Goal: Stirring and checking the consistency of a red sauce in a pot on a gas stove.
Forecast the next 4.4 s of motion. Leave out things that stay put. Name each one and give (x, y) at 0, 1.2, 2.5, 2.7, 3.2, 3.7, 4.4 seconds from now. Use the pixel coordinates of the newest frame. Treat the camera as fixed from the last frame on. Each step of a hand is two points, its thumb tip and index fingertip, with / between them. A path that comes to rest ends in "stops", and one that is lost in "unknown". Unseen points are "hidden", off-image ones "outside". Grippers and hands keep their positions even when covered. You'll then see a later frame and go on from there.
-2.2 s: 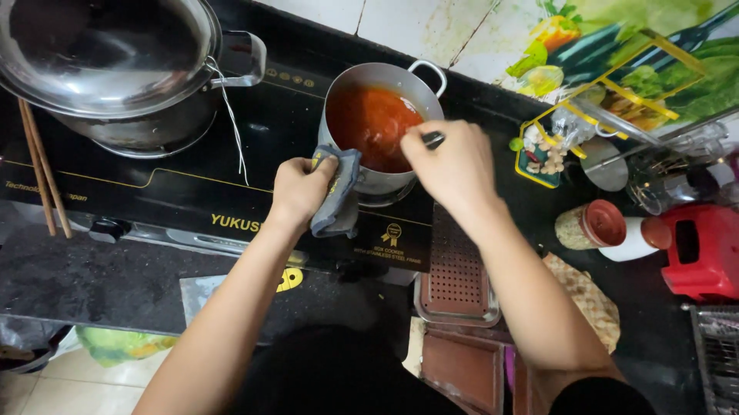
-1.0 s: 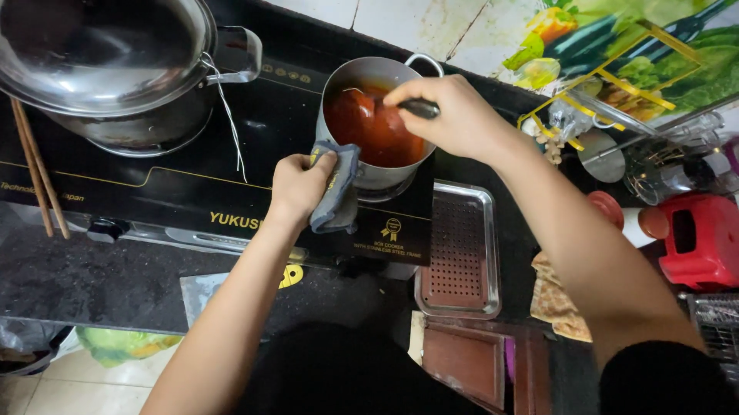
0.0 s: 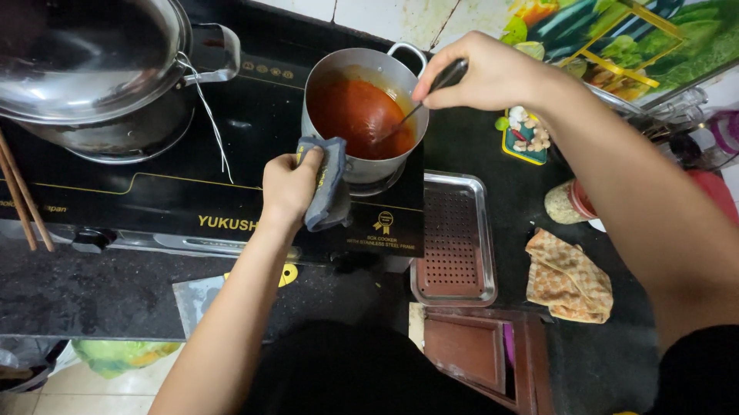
metal ladle with black handle: (413, 111) (429, 107) (409, 132) (421, 117) (453, 93) (399, 117) (402, 129)
right hand: (432, 103)/(420, 99) (443, 147)/(455, 140) (451, 104)/(446, 92) (478, 100)/(475, 87) (503, 109)/(496, 103) (410, 157)/(401, 152) (432, 98)/(422, 91)

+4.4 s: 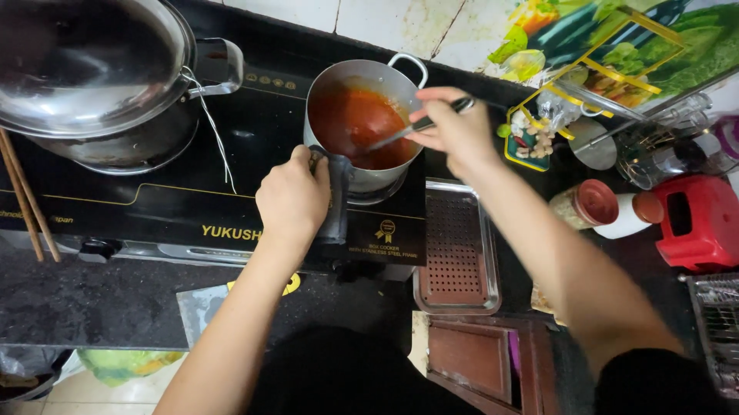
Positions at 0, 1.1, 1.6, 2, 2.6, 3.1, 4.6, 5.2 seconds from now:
metal ladle with black handle: (401, 134) (430, 132) (387, 121) (413, 108) (393, 96) (405, 120) (395, 122) (385, 121)
right hand: (431, 103)/(421, 96) (440, 117)/(432, 107) (395, 112)/(401, 108) (421, 82)/(427, 78) (402, 77)/(411, 74) (408, 91)/(409, 92) (397, 99)/(407, 98) (388, 103)/(396, 97)

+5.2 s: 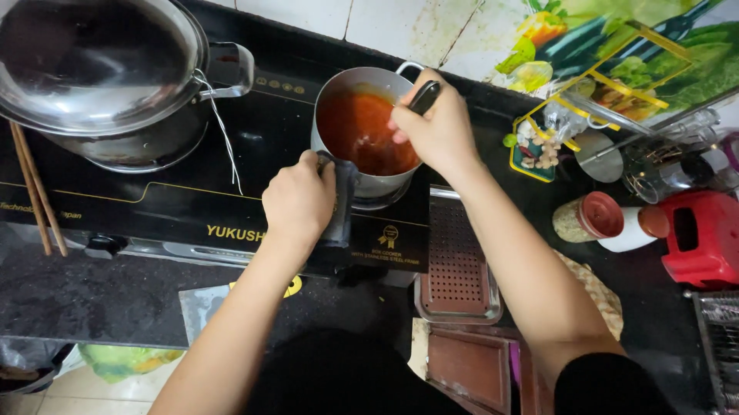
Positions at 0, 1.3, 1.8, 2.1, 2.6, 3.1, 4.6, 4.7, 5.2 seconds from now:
metal ladle with black handle: (396, 127) (393, 135) (388, 128) (388, 128) (405, 122) (424, 156) (432, 125) (431, 127) (404, 170)
right hand: (399, 109)/(407, 104) (397, 117)/(405, 115) (394, 111)/(407, 114) (389, 113)/(400, 115) (416, 128)/(419, 122) (438, 141)/(433, 144) (440, 183)/(442, 193) (437, 185)/(440, 199) (407, 228)/(407, 241)

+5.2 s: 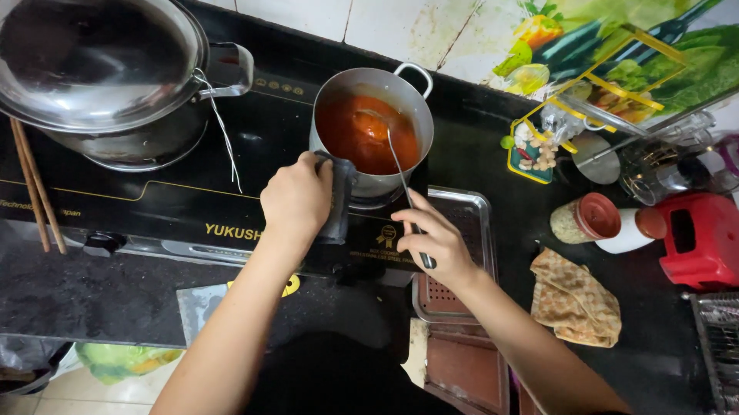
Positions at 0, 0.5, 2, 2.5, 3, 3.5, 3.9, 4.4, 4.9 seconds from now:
metal ladle with black handle: (401, 173) (409, 167) (400, 97) (394, 127) (434, 126) (408, 128) (396, 116) (413, 115) (424, 116)
left hand: (328, 163)/(316, 165) (328, 161)/(318, 166) (335, 170)/(311, 179) (335, 167)/(315, 175) (336, 163)/(312, 175) (343, 163)/(318, 180) (339, 165)/(316, 173) stops
right hand: (403, 231)/(403, 243) (405, 223)/(411, 239) (408, 64)/(409, 51) (427, 113)/(437, 112) (468, 149)/(477, 153) (428, 170)/(425, 168) (448, 134)/(423, 133) (444, 124)/(428, 121) (435, 103)/(436, 95)

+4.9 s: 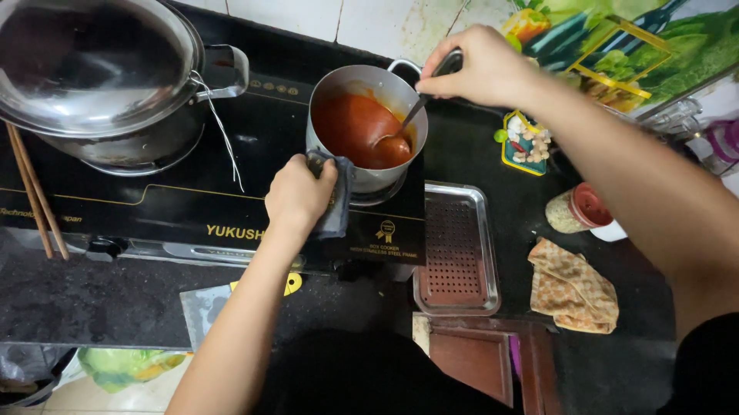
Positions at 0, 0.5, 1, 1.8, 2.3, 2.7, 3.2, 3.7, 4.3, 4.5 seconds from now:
metal ladle with black handle: (416, 108) (412, 102) (416, 139) (426, 122) (404, 118) (376, 143) (421, 107) (370, 104) (414, 120) (380, 106)
right hand: (425, 94)/(427, 86) (431, 106)/(428, 95) (434, 111)/(430, 128) (483, 117)/(465, 131) (418, 145)/(420, 141) (395, 160)/(392, 156) (436, 122)/(445, 121) (364, 106)/(369, 117) (438, 149)/(436, 141) (410, 137)/(401, 123)

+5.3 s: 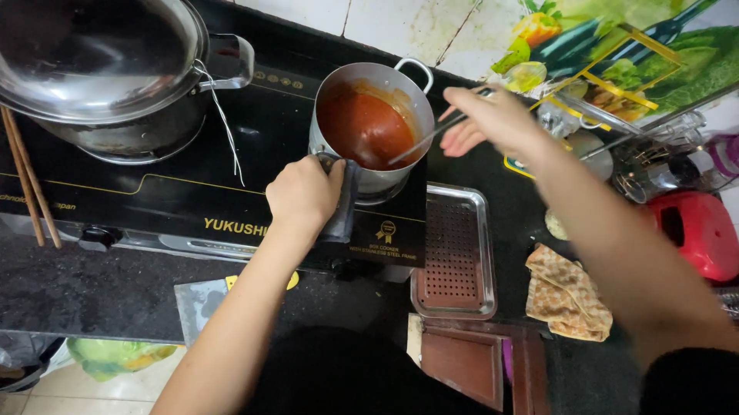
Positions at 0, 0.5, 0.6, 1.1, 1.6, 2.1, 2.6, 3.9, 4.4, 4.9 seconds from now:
metal ladle with black handle: (425, 141) (411, 121) (420, 119) (408, 115) (424, 115) (407, 121) (425, 114) (415, 168) (422, 145) (402, 162)
right hand: (449, 93)/(444, 121) (468, 93)/(447, 115) (480, 99)/(457, 115) (419, 160)/(425, 133) (431, 105)/(442, 104) (449, 77)/(424, 108) (484, 111)/(455, 128) (427, 199)/(436, 201) (416, 177)/(436, 186) (394, 210)/(413, 216)

